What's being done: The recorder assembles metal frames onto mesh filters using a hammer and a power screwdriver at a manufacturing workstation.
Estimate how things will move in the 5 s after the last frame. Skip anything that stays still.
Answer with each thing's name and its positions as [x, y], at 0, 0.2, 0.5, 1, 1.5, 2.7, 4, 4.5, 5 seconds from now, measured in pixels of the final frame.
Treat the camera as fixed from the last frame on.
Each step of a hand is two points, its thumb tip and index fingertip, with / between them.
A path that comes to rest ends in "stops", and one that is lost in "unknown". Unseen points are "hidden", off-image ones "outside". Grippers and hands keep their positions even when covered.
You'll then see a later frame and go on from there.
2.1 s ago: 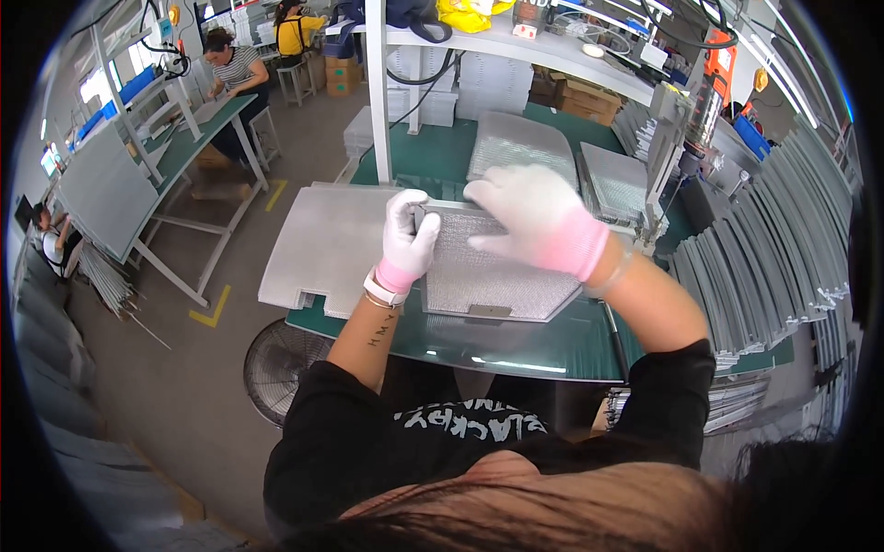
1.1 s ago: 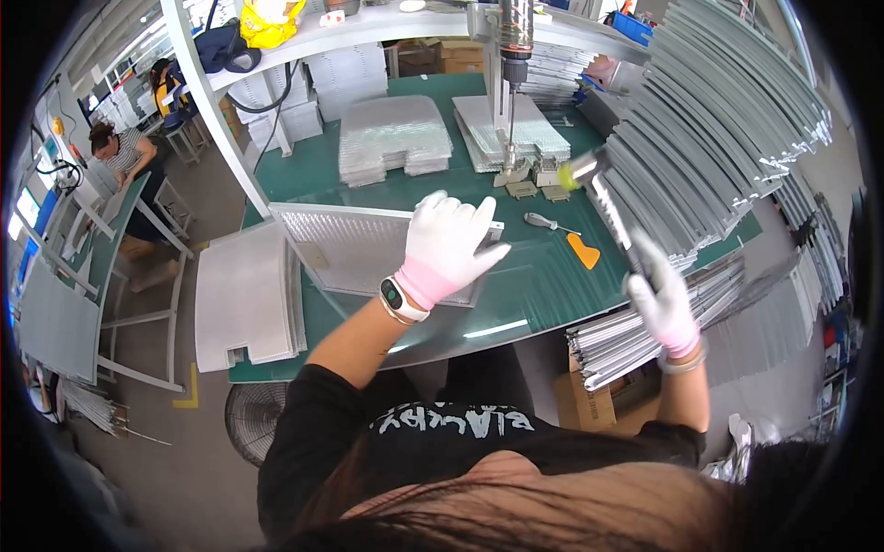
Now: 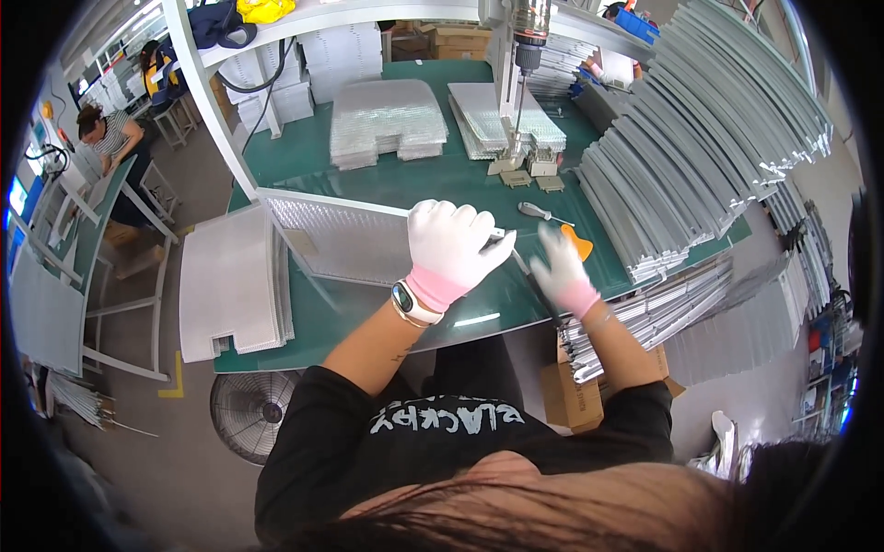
orange power screwdriver with screw feeder: [532, 21] [532, 21] [549, 39] [507, 73] [520, 78] [560, 124] [582, 57] [557, 54] [504, 66]
left hand: [503, 234]/[479, 236] [499, 225]/[479, 237] [496, 211]/[482, 219] [495, 217]/[487, 214] [502, 221]/[499, 207] [489, 248]/[489, 220] [495, 230]/[488, 223] [495, 225]/[488, 223] [497, 231]/[494, 219]
right hand: [537, 256]/[544, 220] [529, 65]/[570, 14] outside [528, 42]/[483, 28] [548, 45]/[506, 30] [595, 100]/[557, 82] [627, 8]/outside [610, 13]/[583, 12] [532, 46]/[466, 28]

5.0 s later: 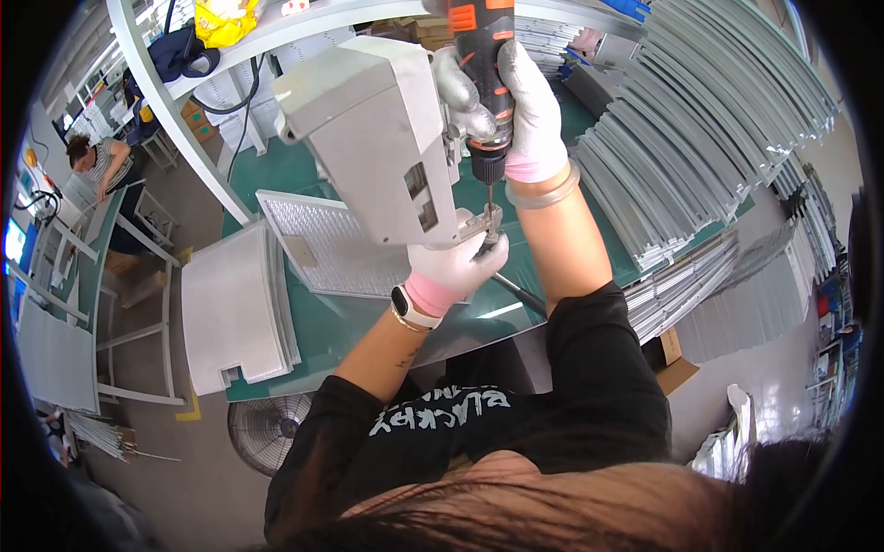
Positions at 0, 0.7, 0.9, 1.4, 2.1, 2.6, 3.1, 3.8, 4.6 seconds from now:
metal-framed mesh filter: [365, 257] [346, 295] [360, 259] [379, 304] [468, 355] [467, 367] [474, 374] [465, 361] [417, 320]
orange power screwdriver with screw feeder: [485, 76] [491, 55] [492, 48] [537, 90] [523, 173] [514, 205] [497, 242] [515, 134] [498, 3]
left hand: [496, 240]/[492, 228] [497, 244]/[487, 236] [500, 244]/[490, 234] [421, 401]/[403, 398] [456, 339]/[438, 339] [460, 356]/[450, 345] [473, 370]/[472, 346] [453, 343]/[445, 327] [360, 409]/[354, 395]
right hand: [518, 44]/[438, 29] [530, 56]/[407, 48] [524, 34]/[421, 28] [568, 12]/[501, 1] [549, 133]/[494, 82] [552, 178]/[497, 133] [528, 254]/[460, 203] [530, 102]/[487, 75] [543, 297]/[543, 271]

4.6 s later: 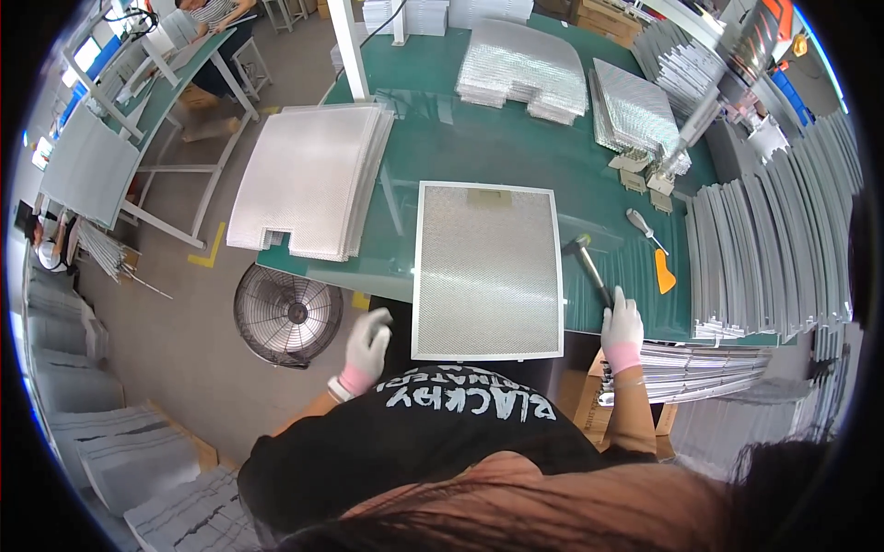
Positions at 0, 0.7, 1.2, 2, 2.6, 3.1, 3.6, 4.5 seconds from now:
metal-framed mesh filter: [489, 270] [491, 271] [491, 272] [505, 239] [497, 188] [487, 176] [478, 150] [497, 201]
small hammer with black handle: [597, 277] [460, 207] [580, 230] [620, 247] [637, 312] [583, 264] [727, 273] [617, 260]
left hand: [389, 328]/[390, 312] [422, 349]/[428, 345] [409, 363]/[415, 338] [443, 276]/[459, 266] [584, 211]/[583, 194] [565, 205]/[567, 188] [596, 205]/[592, 173] [517, 289]/[505, 279]
right hand: [606, 310]/[618, 287] [483, 237]/[466, 205] [582, 257]/[585, 227] [606, 284]/[615, 266] [612, 321]/[606, 308] [573, 299]/[560, 290] [709, 321]/[737, 281] [617, 297]/[623, 265]

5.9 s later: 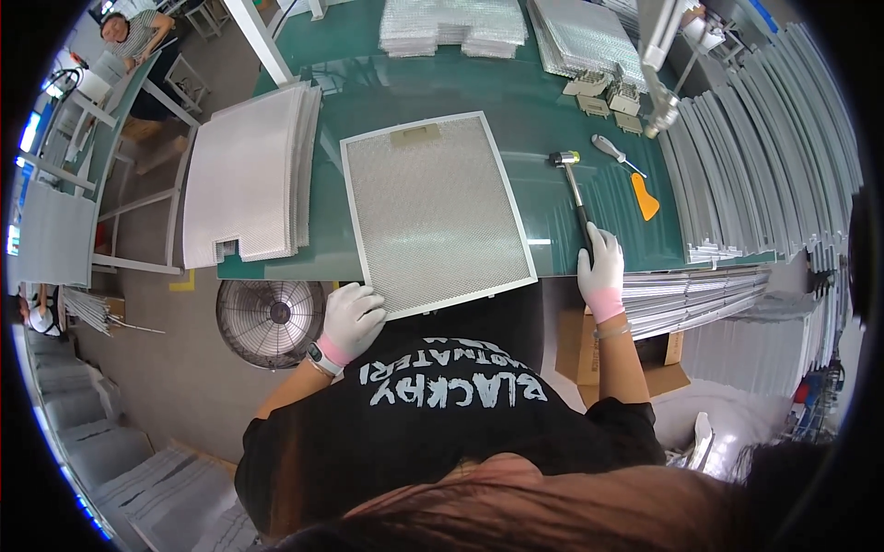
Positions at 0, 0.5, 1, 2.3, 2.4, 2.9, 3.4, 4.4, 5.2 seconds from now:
metal-framed mesh filter: [437, 214] [437, 213] [441, 175] [490, 232] [490, 232] [479, 224] [489, 216] [483, 206] [441, 90]
left hand: [384, 317]/[381, 314] [382, 316]/[380, 313] [397, 293]/[396, 285] [364, 188]/[379, 171] [365, 189]/[379, 172] [361, 179]/[364, 159] [358, 170]/[353, 139] [319, 177]/[354, 143] [384, 261]/[382, 234]
right hand: [588, 251]/[592, 224] [587, 251]/[594, 223] [510, 268]/[512, 238] [542, 312]/[527, 271] [542, 312]/[527, 271] [514, 310]/[518, 287] [501, 311]/[491, 289] [501, 314]/[491, 284] [526, 262]/[492, 234]

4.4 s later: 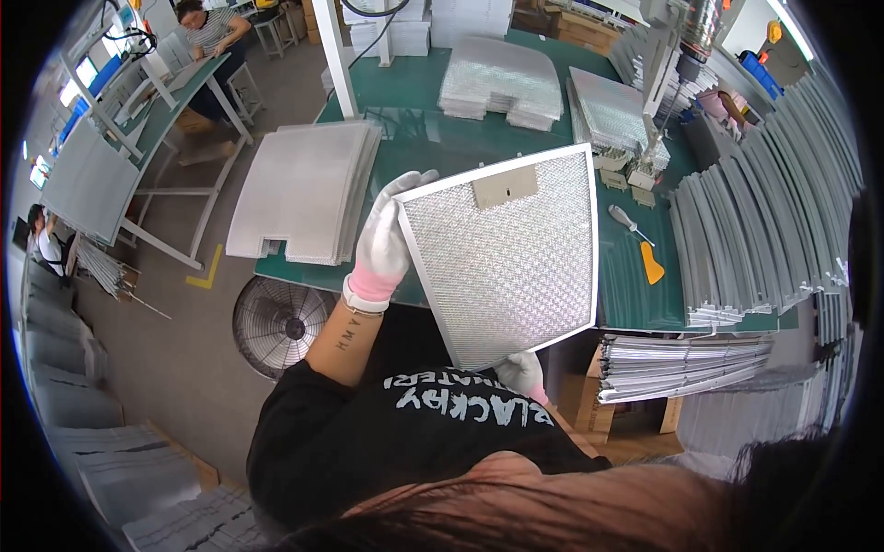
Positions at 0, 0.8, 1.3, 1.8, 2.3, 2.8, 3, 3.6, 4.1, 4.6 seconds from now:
metal-framed mesh filter: [508, 257] [492, 147] [540, 235] [704, 288] hidden hidden hidden hidden hidden hidden
fine grey notched mesh sheet: [296, 192] [296, 192] [296, 192] [296, 192] [296, 192] [296, 192] [296, 192] [296, 192] [298, 181] [264, 144]
left hand: [386, 195]/[417, 176] [443, 254]/[448, 231] [521, 367]/[533, 358] [347, 239]/[325, 212] [348, 235]/[312, 212] [337, 225]/[309, 205] [316, 235]/[286, 222] [330, 259]/[282, 234] [326, 248]/[284, 239] [239, 195]/[228, 199]
right hand: [511, 356]/[505, 329] [542, 297]/[516, 274] [611, 331]/[605, 316] [727, 414]/[735, 387] unknown

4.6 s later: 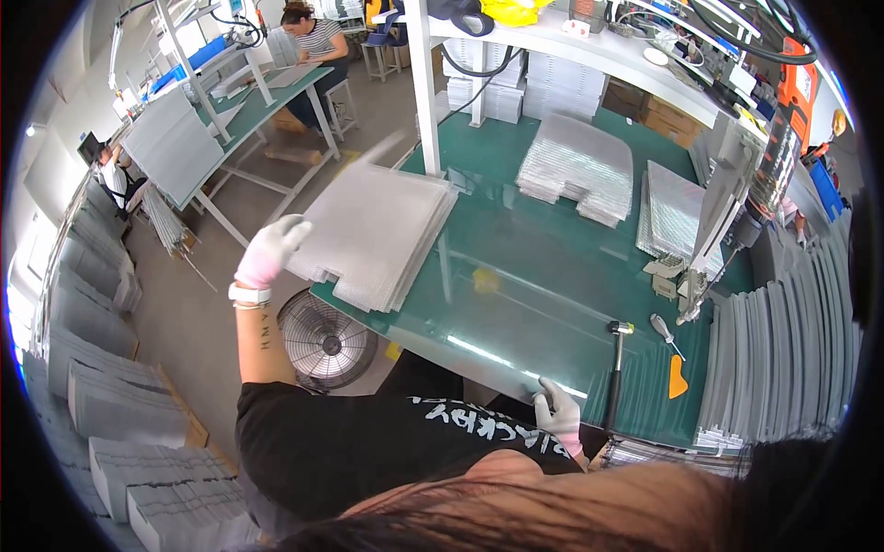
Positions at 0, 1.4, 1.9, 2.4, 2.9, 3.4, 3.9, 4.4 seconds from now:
fine grey notched mesh sheet: [345, 193] [535, 295] stops
shiny notched mesh sheet: [580, 160] [583, 161] [595, 114] [544, 281] [533, 298] stops
left hand: [313, 227]/[303, 223] [503, 333]/[502, 292] [503, 333]/[504, 292] [484, 307]/[472, 274] [484, 317]/[471, 280] [485, 316]/[470, 278] [483, 320]/[489, 288] [481, 318]/[486, 288]
right hand: [540, 398]/[542, 382] [625, 181]/[643, 189] [652, 153]/[663, 131] [579, 353]/[598, 327] [562, 354]/[586, 331] [560, 354]/[584, 331] [659, 233]/[685, 236] [687, 218]/[706, 218]

